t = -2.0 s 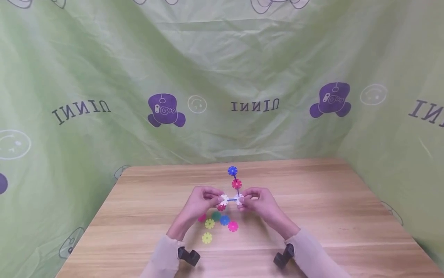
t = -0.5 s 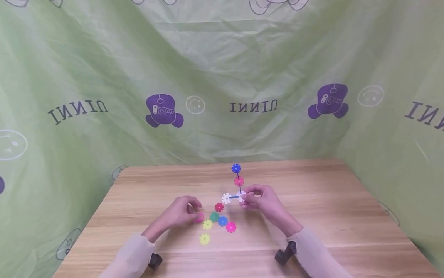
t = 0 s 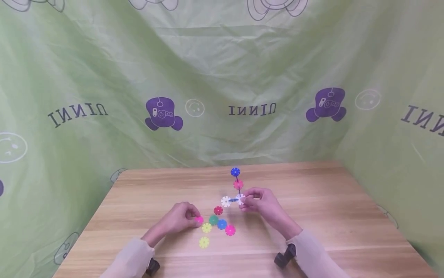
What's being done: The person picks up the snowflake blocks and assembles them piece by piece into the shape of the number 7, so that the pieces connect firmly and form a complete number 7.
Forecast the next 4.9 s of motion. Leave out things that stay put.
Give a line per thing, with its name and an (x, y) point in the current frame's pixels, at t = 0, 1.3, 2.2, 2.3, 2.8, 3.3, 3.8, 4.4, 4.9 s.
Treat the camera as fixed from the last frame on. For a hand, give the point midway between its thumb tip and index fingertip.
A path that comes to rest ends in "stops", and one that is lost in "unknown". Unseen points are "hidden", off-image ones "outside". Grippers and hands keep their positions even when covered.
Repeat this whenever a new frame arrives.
pink snowflake block: (199, 220) (209, 205) (217, 204) (217, 204) (218, 205) (219, 202) stops
left hand: (201, 223) (207, 208) (215, 207) (216, 208) (219, 209) (219, 206) (213, 209) (219, 213) (219, 214)

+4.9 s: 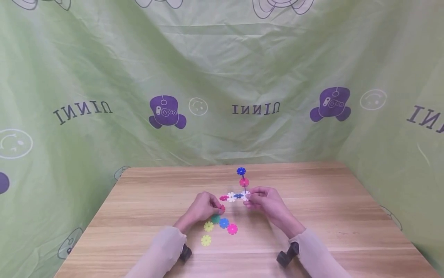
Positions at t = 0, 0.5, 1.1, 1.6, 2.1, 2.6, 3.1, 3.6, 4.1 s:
multicolored snowflake block assembly: (243, 192) (244, 191) (243, 193) (242, 194) (244, 185) (255, 187) (259, 185) stops
pink snowflake block: (223, 198) (225, 197) (225, 198) (223, 200) (227, 192) (240, 194) (245, 191) stops
red snowflake block: (221, 209) (216, 200) (217, 201) (217, 204) (221, 197) (234, 198) (239, 195) stops
left hand: (222, 213) (216, 203) (217, 201) (218, 202) (222, 196) (236, 197) (229, 199) (217, 215) (216, 222)
right hand: (248, 196) (249, 195) (249, 196) (247, 198) (246, 193) (237, 202) (243, 199) stops

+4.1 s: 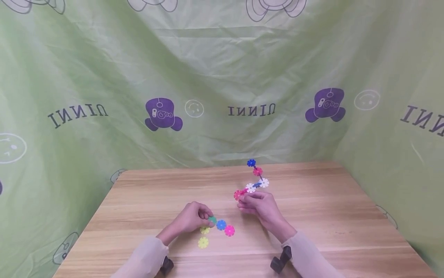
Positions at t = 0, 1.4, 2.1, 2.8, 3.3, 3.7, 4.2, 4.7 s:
green snowflake block: (212, 220) (227, 202) (230, 202) stops
left hand: (213, 224) (226, 206) (230, 206) (230, 209) (230, 208) (223, 223) (222, 228) (222, 222)

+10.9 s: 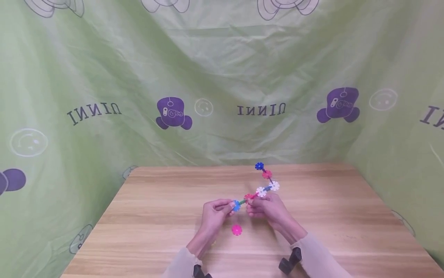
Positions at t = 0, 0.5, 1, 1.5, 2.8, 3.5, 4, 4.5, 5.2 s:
pink snowflake block: (255, 195) (254, 195) (254, 195) (254, 196) (255, 193) (255, 194) (255, 192) (255, 190) (259, 185)
red snowflake block: (248, 198) (248, 198) (248, 198) (248, 199) (249, 196) (249, 197) (250, 195) (249, 193) (254, 189)
green snowflake block: (243, 202) (243, 202) (242, 202) (242, 203) (244, 200) (244, 200) (244, 199) (243, 197) (249, 195)
light blue snowflake block: (237, 205) (236, 205) (236, 206) (237, 207) (238, 205) (237, 204) (239, 205) (238, 202) (244, 200)
left hand: (234, 204) (234, 204) (234, 205) (235, 206) (237, 204) (236, 203) (238, 203) (237, 201) (241, 218)

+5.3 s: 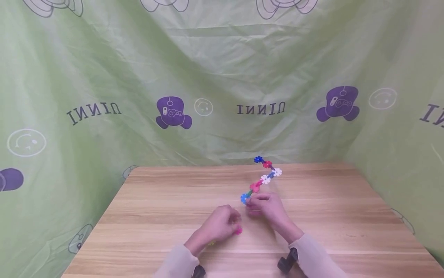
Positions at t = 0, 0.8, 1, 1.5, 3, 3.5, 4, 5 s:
pink snowflake block: (238, 229) (238, 226) (240, 223) (240, 206) stops
yellow snowflake block: hidden hidden hidden hidden hidden hidden (212, 226) (231, 214)
left hand: (241, 223) (241, 231) (241, 225) (240, 211) (244, 207) (231, 214) (216, 229) (233, 218)

